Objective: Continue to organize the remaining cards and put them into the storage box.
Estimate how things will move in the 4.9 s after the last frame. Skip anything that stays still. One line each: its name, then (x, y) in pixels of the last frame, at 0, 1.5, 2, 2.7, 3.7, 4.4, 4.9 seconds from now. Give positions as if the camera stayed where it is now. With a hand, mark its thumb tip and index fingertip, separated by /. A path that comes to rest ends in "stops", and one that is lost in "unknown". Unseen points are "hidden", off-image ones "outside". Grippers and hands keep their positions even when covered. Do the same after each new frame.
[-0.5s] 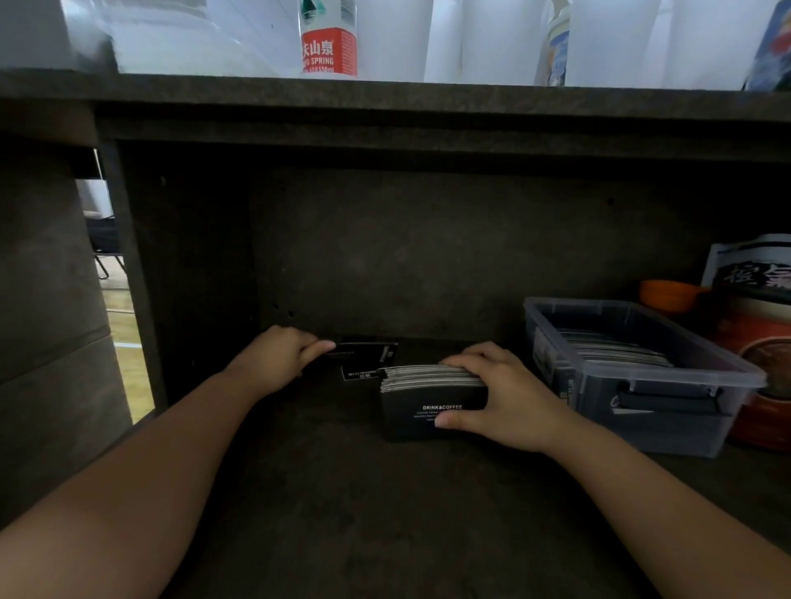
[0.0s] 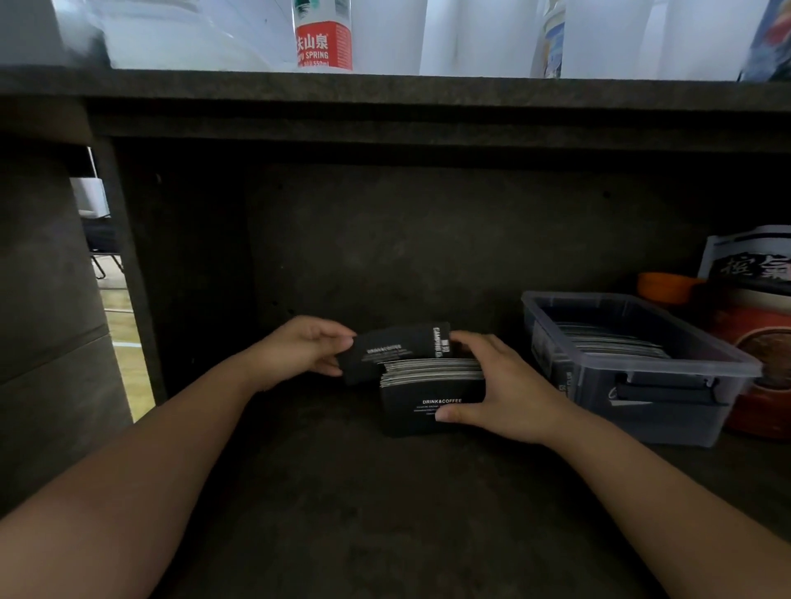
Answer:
stack of black cards: (431, 395) (431, 394) (432, 395) (434, 394) (430, 377) (412, 302) (556, 257)
single black card: (362, 378) (356, 355) (348, 351) hidden hidden hidden hidden
clear plastic storage box: (634, 367) (634, 367) (634, 367) (634, 367) (634, 367) (505, 475) (456, 449)
left hand: (352, 343)/(365, 340) (361, 357)/(321, 343) (348, 363)/(315, 360) (399, 310)/(414, 371) (349, 324)/(367, 343) (238, 381)/(259, 384) (428, 422)/(427, 319)
right hand: (433, 416)/(443, 329) (435, 411)/(435, 351) (436, 411)/(436, 352) (438, 413)/(438, 353) (433, 394)/(473, 370) (386, 273)/(418, 332) (563, 215)/(524, 263)

